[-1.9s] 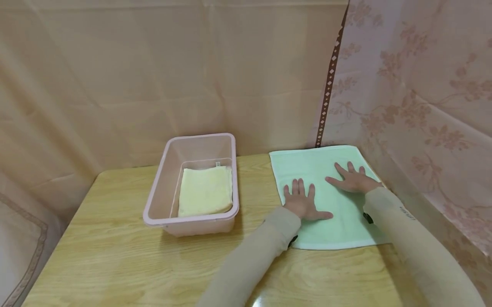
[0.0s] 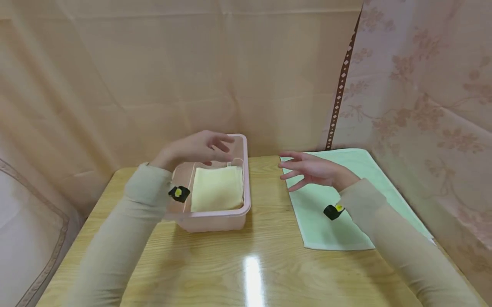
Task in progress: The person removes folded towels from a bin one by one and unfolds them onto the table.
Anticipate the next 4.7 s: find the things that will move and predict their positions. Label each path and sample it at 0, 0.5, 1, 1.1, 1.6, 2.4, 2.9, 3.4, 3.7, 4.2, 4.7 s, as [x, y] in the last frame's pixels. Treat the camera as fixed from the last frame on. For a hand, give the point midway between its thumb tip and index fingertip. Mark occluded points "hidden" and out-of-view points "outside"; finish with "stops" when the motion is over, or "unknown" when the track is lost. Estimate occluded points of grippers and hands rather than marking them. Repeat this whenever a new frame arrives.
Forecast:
pink plastic bin: [209, 183] [209, 183] [209, 183] [209, 183] [207, 179] [205, 182] [184, 184] [160, 187] [151, 187] [139, 188] [135, 189]
left hand: [235, 151] [175, 155] [170, 168] [172, 170] [177, 173] [174, 179] [154, 183] [127, 189] [116, 190] [102, 195] [98, 196]
right hand: [282, 161] [257, 164] [248, 161] [246, 163] [242, 166] [239, 169] [218, 171] [194, 173] [182, 175] [172, 177] [168, 179]

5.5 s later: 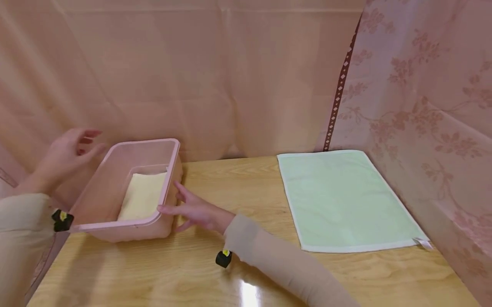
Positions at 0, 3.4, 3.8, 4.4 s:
yellow towel: [142, 196] [142, 196] [145, 185] [144, 182]
left hand: [107, 143] [153, 166] [158, 172] [158, 171]
right hand: [168, 193] [153, 187] stops

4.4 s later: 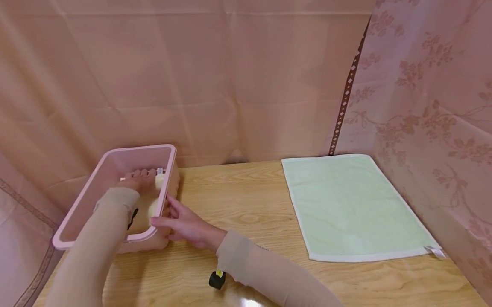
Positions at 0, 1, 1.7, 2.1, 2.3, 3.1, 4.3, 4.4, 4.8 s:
yellow towel: [147, 200] [134, 173] [128, 160] [118, 142] [128, 135] [212, 159] [262, 179] stops
left hand: [159, 183] [141, 157] [136, 141] [127, 120] [136, 112] [216, 130] [265, 153] stops
right hand: [158, 205] [153, 206] [149, 203] [167, 184] [183, 165] [238, 165] [282, 182] stops

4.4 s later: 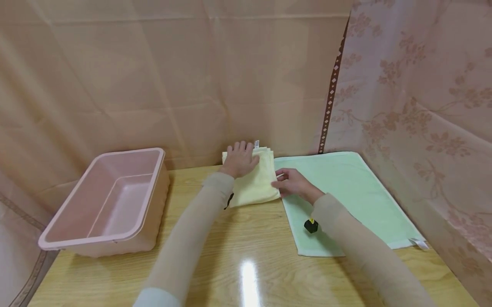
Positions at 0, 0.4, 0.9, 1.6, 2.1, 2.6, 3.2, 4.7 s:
yellow towel: [251, 177] [253, 177] [255, 181] [252, 181] [252, 181] [252, 181] [252, 181] [243, 184]
left hand: [255, 153] [256, 154] [257, 159] [274, 186] [274, 187] [274, 187] [273, 184] [213, 178]

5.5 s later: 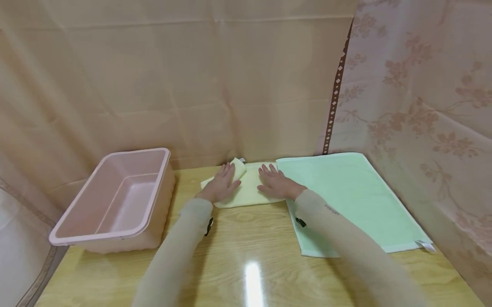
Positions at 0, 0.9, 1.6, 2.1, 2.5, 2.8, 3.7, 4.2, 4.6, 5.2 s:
yellow towel: [244, 184] [234, 185] stops
left hand: [237, 172] [211, 181] [209, 182] [201, 175] [200, 176] unknown
right hand: [260, 177] [255, 180] [254, 181] [272, 171] [270, 171] [271, 171] [270, 164] [271, 164] [271, 162] [267, 172]

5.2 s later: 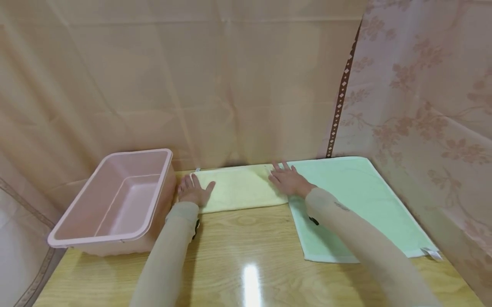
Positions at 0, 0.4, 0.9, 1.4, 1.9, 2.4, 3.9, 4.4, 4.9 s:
yellow towel: [239, 188] [240, 190] [237, 187] [237, 188] [238, 191] [237, 201] [239, 216] [241, 219] [240, 220]
left hand: [204, 178] [216, 175] [232, 185] [228, 181] [227, 190] [241, 224] [220, 232] [215, 243] [211, 261]
right hand: [270, 174] [272, 183] [269, 193] [260, 192] [270, 191] [280, 212] [281, 223] unknown

